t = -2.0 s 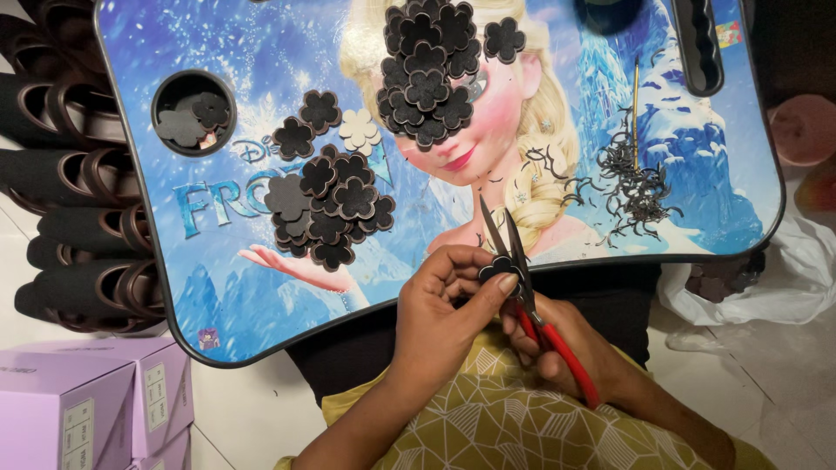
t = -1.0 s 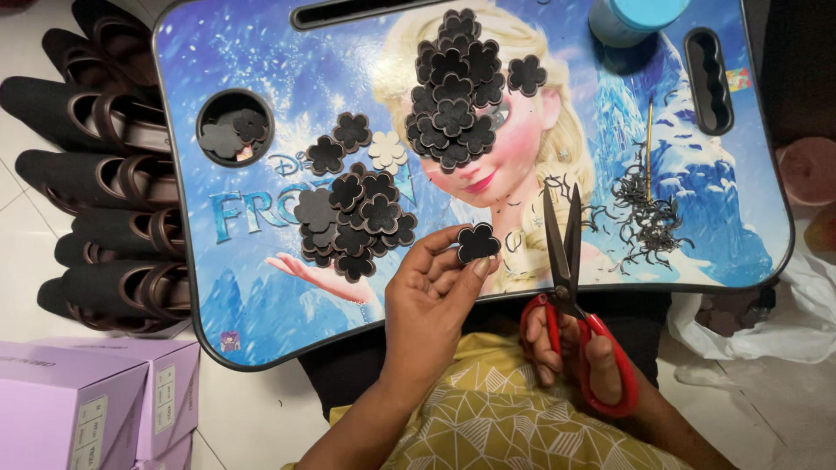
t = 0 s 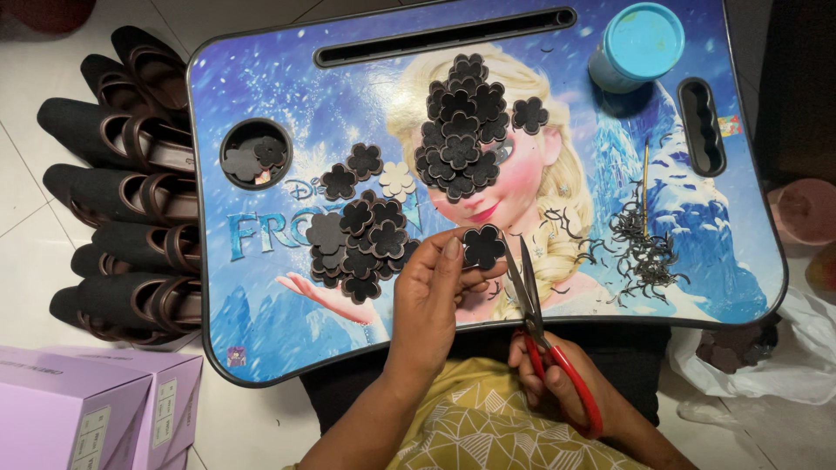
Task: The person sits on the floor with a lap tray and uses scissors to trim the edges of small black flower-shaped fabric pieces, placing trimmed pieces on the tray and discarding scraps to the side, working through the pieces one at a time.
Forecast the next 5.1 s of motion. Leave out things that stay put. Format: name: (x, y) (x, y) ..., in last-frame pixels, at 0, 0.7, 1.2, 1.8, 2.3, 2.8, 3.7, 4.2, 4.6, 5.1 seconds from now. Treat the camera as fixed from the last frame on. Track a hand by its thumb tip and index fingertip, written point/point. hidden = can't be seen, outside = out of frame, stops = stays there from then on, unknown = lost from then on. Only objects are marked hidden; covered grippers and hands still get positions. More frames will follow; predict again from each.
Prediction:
red-handled scissors: (534, 326) (531, 369) (631, 341) (584, 243) (569, 240) (551, 255) (553, 241) (557, 237) (556, 240) (561, 244)
black fabric flower piece: (240, 163) (240, 163) (240, 163) (240, 163) (240, 163) (240, 163) (240, 163) (240, 163) (248, 155) (258, 145)
black fabric flower piece: (337, 181) (337, 181) (337, 181) (321, 151) (318, 180) (337, 190) stops
black fabric flower piece: (364, 161) (364, 161) (364, 161) (364, 161) (362, 174) (370, 181) stops
left hand: (451, 248)/(474, 236) (403, 215)/(379, 174) (391, 249)/(361, 211) (382, 188)/(343, 135) (366, 203)/(354, 191) (355, 201)/(347, 184) (304, 180)/(302, 183) (254, 170)/(240, 158) (270, 182)/(248, 155) (256, 168)/(265, 155)
right hand: (555, 373)/(516, 365) (554, 399)/(536, 412) (611, 402)/(609, 363) (554, 258)/(588, 230) (542, 261)/(577, 232) (546, 275)/(576, 244) (553, 274)/(585, 232) (555, 271)/(583, 229) (555, 273)/(583, 232) (557, 276)/(587, 237)

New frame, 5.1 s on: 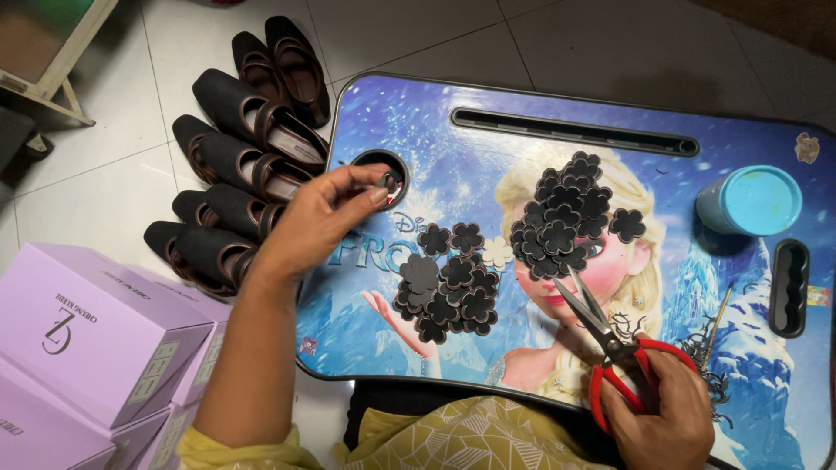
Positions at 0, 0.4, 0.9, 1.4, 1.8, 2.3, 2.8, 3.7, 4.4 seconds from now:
red-handled scissors: (614, 350) (635, 363) (649, 398) (620, 413) (621, 410) (620, 414) (617, 414) (624, 411) (636, 412)
black fabric flower piece: (387, 181) (466, 242) (516, 272) (577, 316) (592, 351) (592, 368) (590, 370) (579, 356) (580, 337)
left hand: (379, 200)/(384, 185) (430, 222)/(487, 223) (495, 255)/(530, 250) (578, 320)/(579, 300) (595, 361)/(599, 330) (599, 378)/(601, 345) (594, 380)/(598, 347) (584, 366)/(586, 325) (580, 343)/(571, 322)
right hand: (600, 377)/(642, 354) (621, 394)/(655, 362) (664, 463)/(603, 399) outside/(574, 391) outside/(576, 400) outside/(577, 408) outside/(583, 421) outside/(589, 430) outside/(583, 402)

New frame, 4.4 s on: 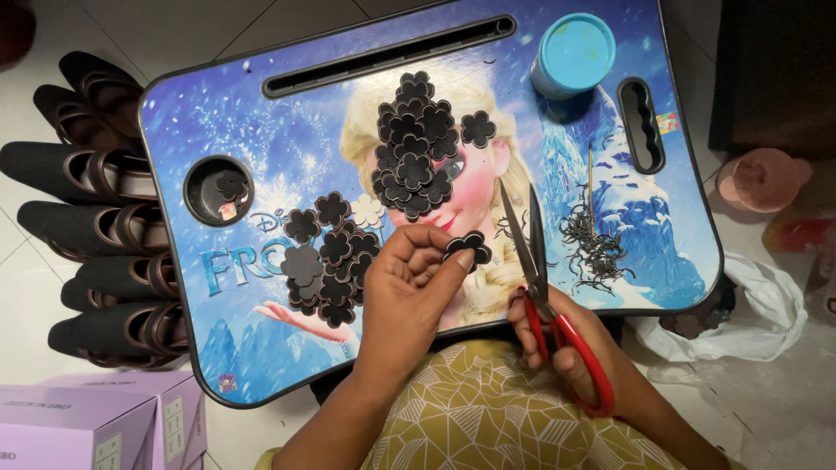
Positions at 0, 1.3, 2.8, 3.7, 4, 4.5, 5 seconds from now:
red-handled scissors: (541, 298) (532, 310) (531, 306) (534, 316) stops
black fabric flower piece: (468, 252) (497, 278) (490, 279) (476, 274) (475, 274) stops
left hand: (467, 257)/(454, 241) (497, 281)/(485, 263) (494, 283)/(484, 258) (475, 280)/(470, 250) (470, 279)/(466, 250) (464, 276)/(456, 250) (462, 274)/(452, 251)
right hand: (571, 356)/(506, 308) (543, 384)/(508, 324) (546, 383)/(527, 338) (565, 387)/(546, 354) (568, 390)/(551, 356) (570, 395)/(566, 360) (567, 395)/(564, 352)

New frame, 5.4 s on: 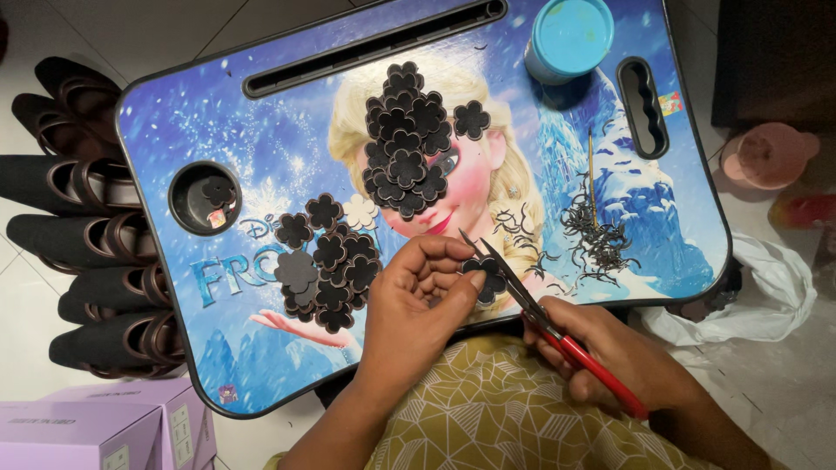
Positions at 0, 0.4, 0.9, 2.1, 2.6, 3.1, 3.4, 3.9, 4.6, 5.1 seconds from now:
black fabric flower piece: (485, 278) (494, 284) (497, 281) (482, 276) (479, 273) (472, 273) (471, 274) (487, 272) (496, 277) (502, 276)
left hand: (478, 280)/(468, 255) (490, 287)/(479, 260) (498, 287)/(489, 259) (493, 285)/(476, 243) (485, 280)/(469, 243) (477, 278)/(461, 247) (475, 277)/(460, 249) (489, 278)/(483, 242) (492, 277)/(473, 261) (497, 281)/(479, 268)
right hand: (585, 389)/(533, 345) (578, 383)/(534, 342) (565, 379)/(533, 339) (548, 390)/(538, 341) (559, 389)/(548, 346) (557, 395)/(561, 355) (569, 392)/(563, 352) (582, 360)/(531, 333) (561, 384)/(520, 330) (535, 377)/(522, 331)

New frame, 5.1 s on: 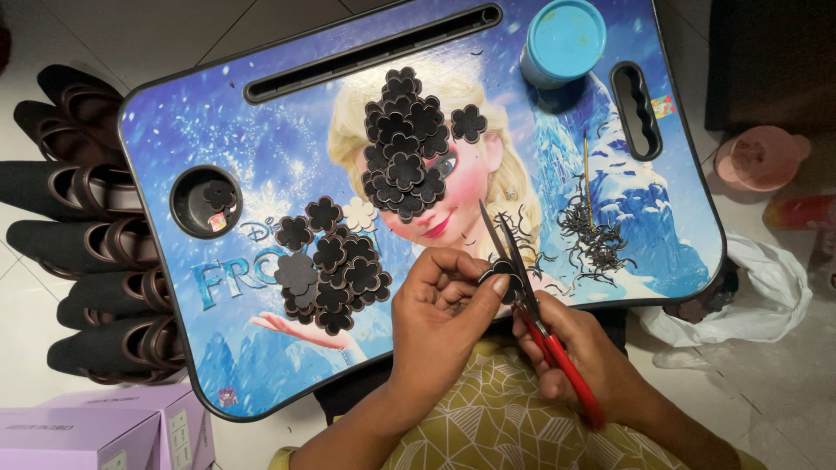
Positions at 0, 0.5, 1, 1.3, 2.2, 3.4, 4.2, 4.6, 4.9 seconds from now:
red-handled scissors: (526, 302) (529, 299) (531, 307) (532, 308) (533, 309) (532, 307) (530, 304) (537, 306) (600, 274)
black fabric flower piece: (500, 279) (504, 278) (493, 282) (487, 281) (483, 282) (490, 281) (493, 279) (485, 279) (493, 294)
right hand: (534, 379)/(521, 334) (534, 376)/(530, 335) (561, 388)/(540, 344) (562, 387)/(542, 348) (567, 385)/(552, 352) (561, 389)/(537, 345) (555, 383)/(537, 346) (568, 379)/(548, 345) (551, 326)/(563, 293)

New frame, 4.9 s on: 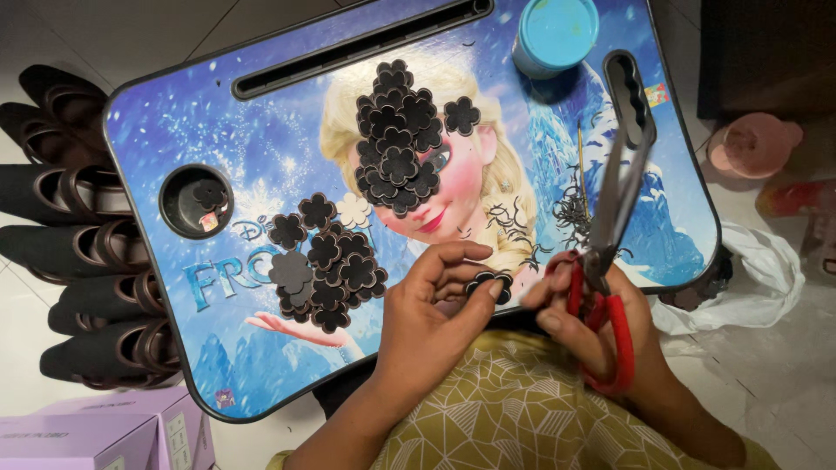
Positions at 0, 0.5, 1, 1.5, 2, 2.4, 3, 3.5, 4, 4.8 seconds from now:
red-handled scissors: (597, 265) (576, 258) (567, 238) (499, 273) (500, 276) (501, 270) (503, 273) (501, 279) (496, 284) (498, 290)
black fabric flower piece: (490, 287) (492, 309) (430, 245) (422, 231) (450, 235) (460, 240) (460, 244) (447, 244) (435, 246) (426, 249)
left hand: (496, 289)/(484, 255) (501, 313)/(494, 266) (426, 251)/(404, 205) (414, 239)/(400, 223) (452, 239)/(441, 214) (462, 243)/(447, 222) (463, 249)/(448, 225) (448, 251)/(440, 215) (437, 252)/(425, 216) (425, 250)/(411, 218)
right hand: (549, 318)/(561, 284) (523, 298)/(546, 265) (552, 291)/(536, 257) (520, 343)/(483, 296) (522, 349)/(483, 299) (519, 345)/(487, 292) (525, 344)/(497, 304) (532, 341)/(505, 317) (531, 344)/(505, 325) (536, 353)/(520, 332)

